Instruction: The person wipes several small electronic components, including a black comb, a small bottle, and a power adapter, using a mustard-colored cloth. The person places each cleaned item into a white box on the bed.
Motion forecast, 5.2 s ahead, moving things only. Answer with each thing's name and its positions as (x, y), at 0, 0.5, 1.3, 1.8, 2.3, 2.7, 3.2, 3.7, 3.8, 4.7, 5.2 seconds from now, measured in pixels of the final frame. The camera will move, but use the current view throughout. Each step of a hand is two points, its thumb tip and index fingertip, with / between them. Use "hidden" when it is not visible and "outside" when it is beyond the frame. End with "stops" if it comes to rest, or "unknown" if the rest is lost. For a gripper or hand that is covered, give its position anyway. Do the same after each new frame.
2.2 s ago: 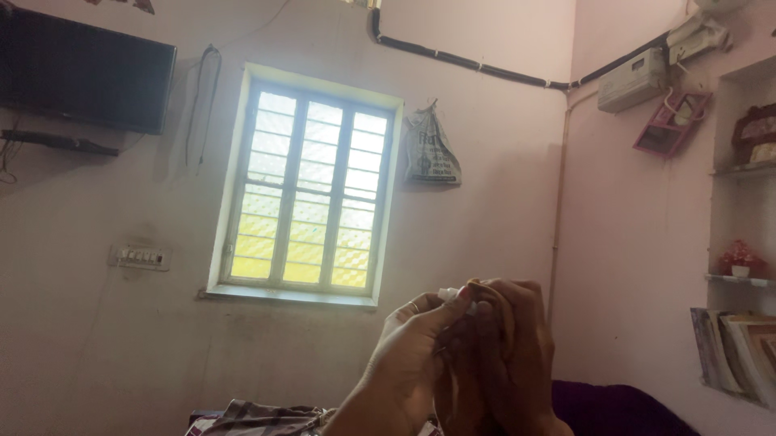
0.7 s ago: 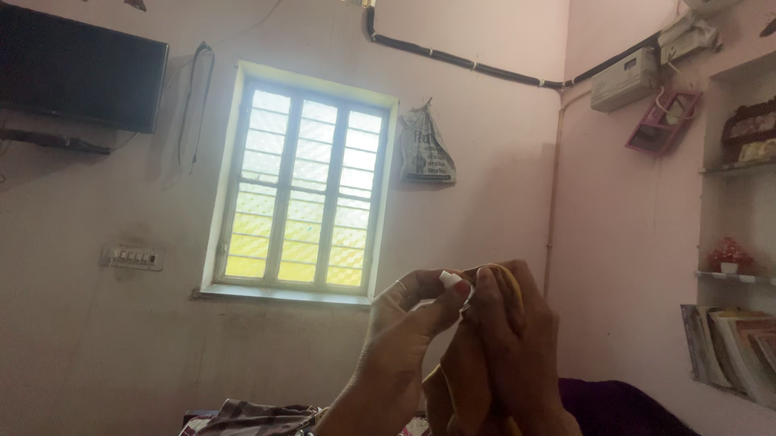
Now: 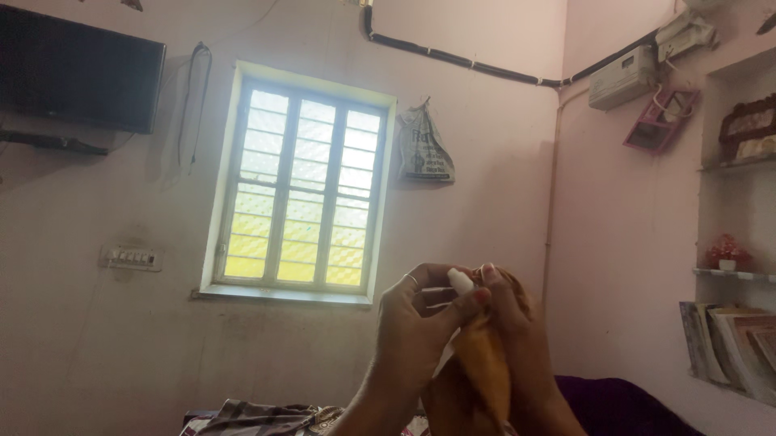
mustard-colored cloth: (478, 363) (495, 376) (467, 364) (491, 367) (487, 363) (478, 362) (483, 361) (499, 364) (500, 363) (494, 361) (509, 372)
small clear bottle with white cap: (463, 286) (467, 292) (467, 296) (467, 298) (465, 286) (462, 287) (458, 282) (458, 271) (456, 267) (467, 283) (484, 300)
left hand: (482, 292)/(472, 276) (480, 297)/(478, 282) (460, 281)/(462, 282) (485, 308)/(489, 289) (486, 282)/(480, 283) (449, 258)/(459, 288) (446, 257)/(452, 287) (468, 277)/(455, 261) (462, 270)/(450, 262) (481, 290)/(471, 278) (501, 308)/(493, 291)
right hand: (493, 274)/(462, 281) (469, 311)/(463, 300) (477, 278)/(464, 271) (495, 269)/(478, 287) (510, 264)/(481, 284) (500, 280)/(485, 270) (486, 283)/(485, 269) (502, 267)/(482, 286) (511, 262)/(484, 278) (503, 267)/(488, 274) (512, 275)/(491, 296)

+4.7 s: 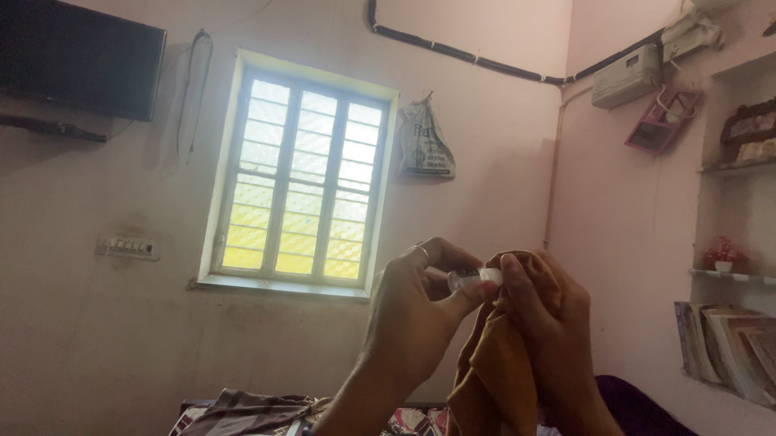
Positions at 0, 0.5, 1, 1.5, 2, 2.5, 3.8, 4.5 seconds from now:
mustard-colored cloth: (500, 357) (513, 368) (516, 373) (496, 358) (524, 376) (574, 402) (493, 424) outside
small clear bottle with white cap: (474, 279) (491, 295) (484, 283) (484, 274) (491, 298) (517, 316) (485, 292) outside
left hand: (488, 285)/(477, 273) (509, 304)/(500, 287) (514, 296)/(508, 276) (504, 273)/(500, 270) (505, 312)/(501, 289) (522, 327)/(516, 302) (494, 307)/(479, 291) outside
right hand: (511, 263)/(494, 270) (517, 271)/(496, 292) (522, 268)/(507, 293) (515, 266)/(517, 265) (514, 274)/(499, 285) (524, 285)/(504, 298) (514, 317)/(479, 326) outside

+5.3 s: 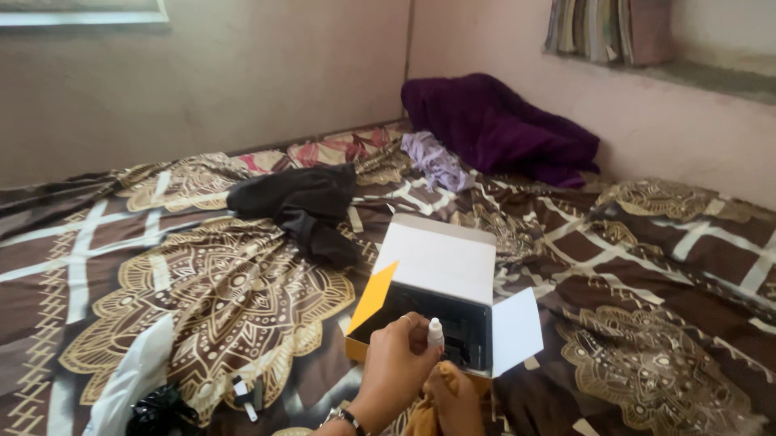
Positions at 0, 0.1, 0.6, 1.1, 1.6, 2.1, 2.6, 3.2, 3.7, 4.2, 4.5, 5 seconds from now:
mustard-colored cloth: (427, 414) (418, 426) outside outside outside outside outside outside outside (328, 435) outside outside
small clear bottle with white cap: (435, 335) (443, 334) (462, 315) (466, 323) (465, 328) stops
left hand: (440, 342)/(431, 335) (445, 345)/(437, 334) (465, 323)/(457, 317) (470, 323)/(459, 326) (452, 328)/(461, 328) (456, 332)/(459, 337) (444, 332)/(455, 334) (361, 349)/(364, 346) (235, 390)/(235, 366) (216, 410)/(229, 389) (253, 401)/(259, 394) (285, 403)/(267, 392)
right hand: (431, 369)/(426, 373) (421, 383)/(421, 375) (445, 388)/(446, 386) (504, 376)/(503, 376) (521, 369)/(518, 369) (501, 372)/(497, 373) (415, 389)/(412, 388) (380, 367)/(380, 382) (304, 373)/(308, 377) (262, 391)/(276, 379) (273, 399)/(292, 382) (292, 391)/(309, 376)

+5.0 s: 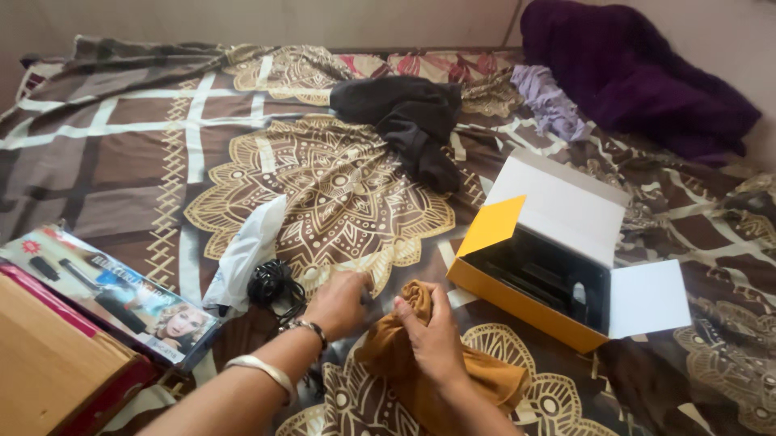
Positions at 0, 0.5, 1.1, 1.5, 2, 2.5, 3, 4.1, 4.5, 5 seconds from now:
mustard-colored cloth: (418, 361) (429, 215) outside outside outside hidden hidden hidden outside hidden
small black comb attachment: (366, 297) (377, 169) hidden hidden outside hidden hidden hidden hidden hidden
left hand: (379, 310)/(363, 296) (450, 139)/(467, 114) unknown
right hand: (399, 301)/(413, 293) (482, 123)/(472, 118) unknown

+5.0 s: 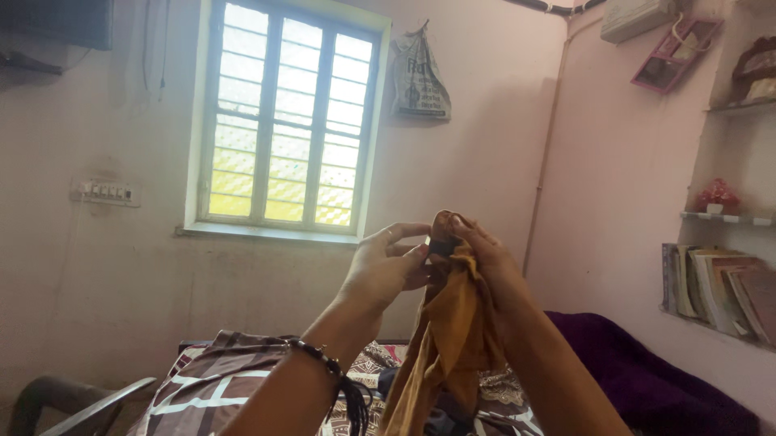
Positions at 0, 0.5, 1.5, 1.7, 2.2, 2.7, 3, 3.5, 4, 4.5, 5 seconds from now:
mustard-colored cloth: (451, 321) (442, 331) (474, 324) (462, 326) (468, 342) (466, 342) (476, 342) (480, 343) (458, 346) (474, 320) (464, 330)
small black comb attachment: (440, 246) (437, 243) (426, 238) (430, 247) (428, 243) (432, 244) (435, 251) (435, 256) (430, 247) (429, 234) (421, 233)
left hand: (427, 246)/(432, 233) (435, 258)/(431, 225) (420, 251)/(433, 251) (415, 250)/(434, 260) (419, 256)/(434, 263) (426, 255)/(441, 263) (425, 261)/(438, 268) (425, 262)/(436, 273) (412, 252)/(421, 264) (422, 249)/(423, 246) (439, 242)/(414, 223)
right hand: (456, 220)/(441, 219) (444, 230)/(445, 226) (461, 226)/(443, 228) (455, 235)/(451, 223) (441, 257)/(433, 253) (448, 254)/(443, 251) (447, 260)/(454, 251) (441, 266)/(439, 262) (449, 273)/(430, 264) (471, 219)/(465, 206) (457, 245)/(434, 227)

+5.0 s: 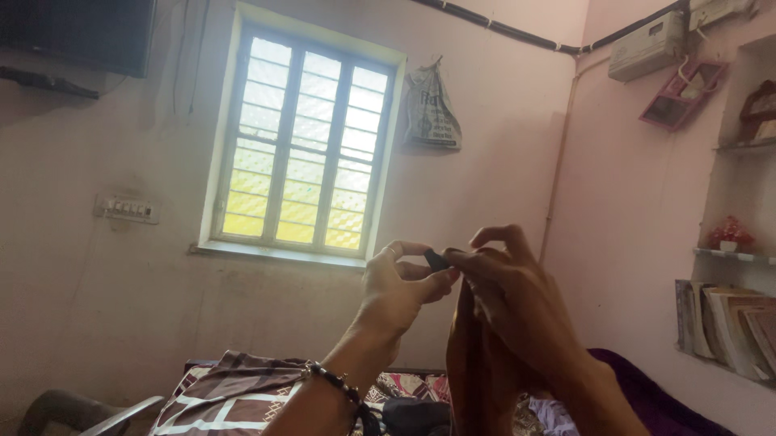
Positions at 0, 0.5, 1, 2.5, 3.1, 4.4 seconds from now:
mustard-colored cloth: (479, 357) (466, 360) (486, 350) (476, 364) (470, 373) (434, 395)
small black comb attachment: (436, 260) (433, 249) (457, 248) (463, 243) (452, 233) (411, 250)
left hand: (454, 270)/(429, 250) (448, 258)/(425, 237) (458, 266)/(443, 232) (460, 257)/(453, 231) (447, 245)/(447, 245) (389, 224)/(445, 226)
right hand: (471, 273)/(450, 255) (462, 269)/(446, 240) (501, 249)/(462, 259) (481, 249)/(459, 253) (451, 271)/(454, 254) (417, 285)/(417, 267)

